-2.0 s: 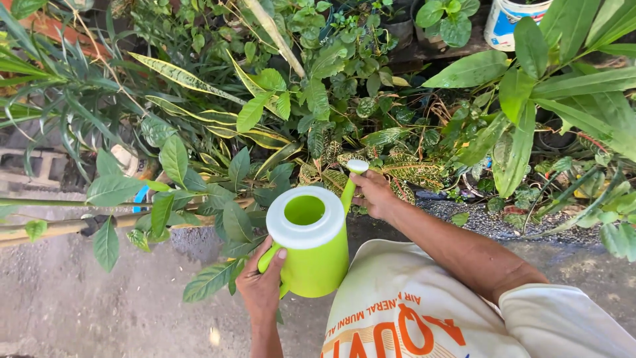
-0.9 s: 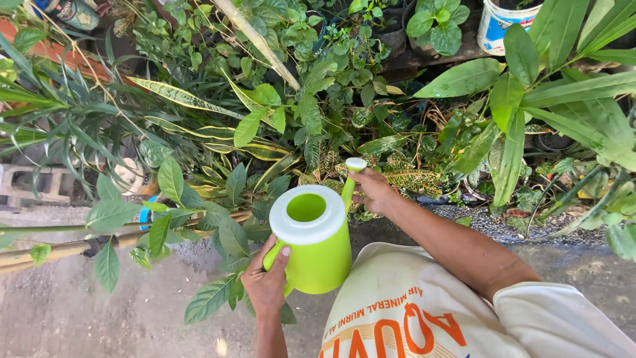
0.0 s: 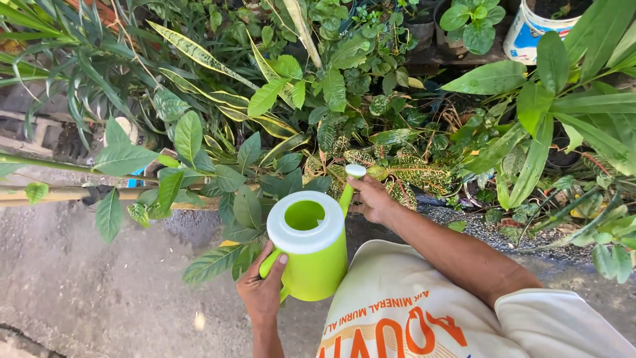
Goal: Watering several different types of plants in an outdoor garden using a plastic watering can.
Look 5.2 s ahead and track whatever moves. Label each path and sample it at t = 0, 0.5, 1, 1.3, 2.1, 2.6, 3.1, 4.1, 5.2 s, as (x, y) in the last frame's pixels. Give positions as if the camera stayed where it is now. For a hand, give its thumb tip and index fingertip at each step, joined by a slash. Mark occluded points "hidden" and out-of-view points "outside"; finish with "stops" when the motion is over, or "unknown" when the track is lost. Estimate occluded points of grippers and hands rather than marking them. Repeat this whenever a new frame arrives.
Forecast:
lime green watering can with white top: (309, 245) (321, 233) (319, 229) (312, 234) (313, 245) (315, 235) (310, 227) (338, 200) (318, 233)
left hand: (283, 258)/(270, 242) (300, 236)/(287, 219) (296, 238)/(282, 223) (287, 251)/(272, 237) (289, 252)/(278, 235) (295, 238)/(282, 221) (281, 240)/(271, 223) (318, 200)/(309, 178) (289, 245)/(280, 223)
right hand: (349, 178)/(348, 178) (352, 168)/(349, 172) (349, 164)/(346, 165) (347, 169)/(344, 169) (350, 184)/(349, 187) (355, 180)/(354, 182) (360, 171)/(360, 172) (396, 154)/(392, 155) (380, 181)/(376, 179)

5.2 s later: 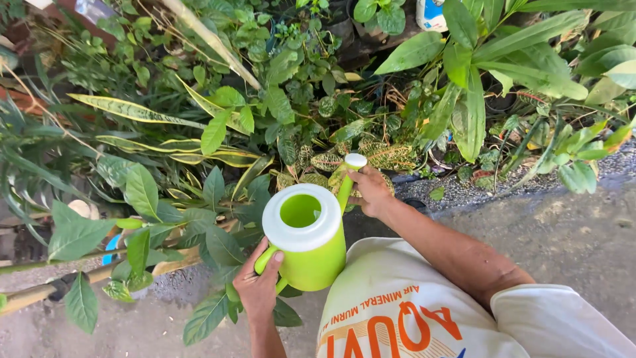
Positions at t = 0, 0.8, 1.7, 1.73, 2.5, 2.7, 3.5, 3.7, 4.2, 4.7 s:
lime green watering can with white top: (305, 237) (327, 230) (324, 228) (322, 230) (295, 286) (299, 274) (314, 247) (309, 253) (302, 266) (301, 247)
left hand: (279, 254)/(265, 236) (306, 237)/(293, 219) (299, 242)/(285, 226) (297, 245)/(283, 229) (266, 308)/(253, 295) (271, 295)/(258, 283) (291, 254)/(275, 248) (287, 268)/(272, 262) (278, 282)/(263, 276) (277, 252)/(263, 245)
right hand: (350, 171)/(346, 172) (370, 175)/(367, 174) (364, 165)/(363, 164) (362, 166)/(361, 165) (321, 211)/(321, 211) (319, 203)/(319, 201) (322, 184)/(322, 186) (320, 186)/(319, 187) (315, 198)/(315, 201) (310, 185)/(310, 188)

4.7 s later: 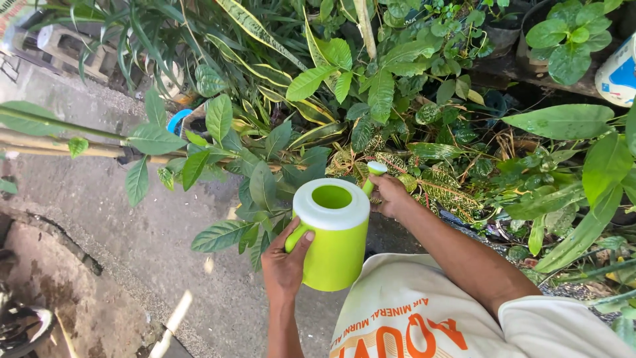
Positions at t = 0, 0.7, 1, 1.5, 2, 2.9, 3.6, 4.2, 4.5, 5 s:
lime green watering can with white top: (331, 234) (322, 224) (319, 233) (325, 236) (342, 228) (325, 250) (334, 245) (364, 228) (358, 225) (343, 230)
left hand: (310, 235)/(299, 218) (295, 229)/(285, 212) (289, 241)/(281, 223) (299, 242)/(291, 222) (324, 230)/(315, 208) (293, 256)/(290, 232) (309, 247)/(306, 223) (351, 231)/(349, 203) (331, 227)/(330, 201) (312, 228)/(309, 204)
right hand: (370, 175)/(368, 178) (373, 166)/(370, 167) (373, 176)/(371, 177) (381, 182)/(378, 184) (396, 175)/(392, 177) (398, 207)/(396, 203) (409, 211)/(408, 208) (435, 195)/(432, 192) (439, 195)/(436, 194) (425, 202)/(424, 196)

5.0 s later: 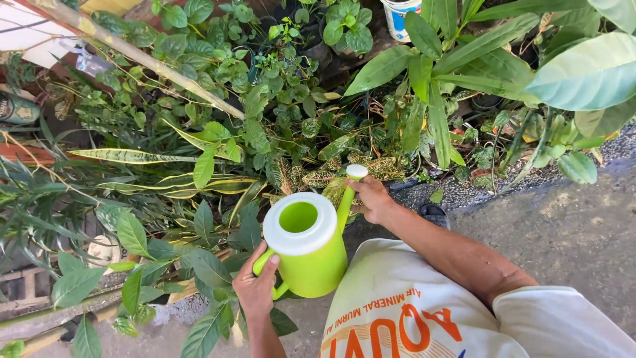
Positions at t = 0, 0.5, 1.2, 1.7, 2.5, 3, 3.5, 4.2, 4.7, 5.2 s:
lime green watering can with white top: (305, 245) (307, 240) (316, 224) (313, 245) (312, 251) (320, 216) (316, 227) (312, 285) (303, 305) (309, 279)
left hand: (275, 258)/(262, 243) (279, 249)/(266, 233) (293, 228)/(280, 209) (285, 262)/(271, 247) (285, 263)/(271, 249) (300, 214)/(287, 197) (289, 237)/(275, 221) (284, 309)/(269, 294) (276, 330)/(262, 318) (283, 297)/(269, 289)
right hand: (351, 182)/(348, 179) (348, 178)/(347, 177) (359, 165)/(358, 166) (354, 177)/(353, 176) (348, 184)/(346, 185) (356, 159)/(354, 161) (354, 164)/(353, 166) (343, 208)/(341, 206) (330, 229)/(330, 228) (325, 207)/(325, 209)

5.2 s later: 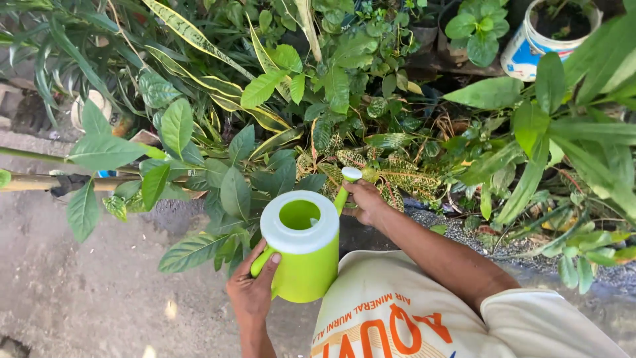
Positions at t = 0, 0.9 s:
lime green watering can with white top: (301, 245) (314, 230)
left hand: (275, 254)/(263, 238) (293, 242)/(277, 227)
right hand: (345, 182)/(343, 183) (348, 166)/(345, 168)

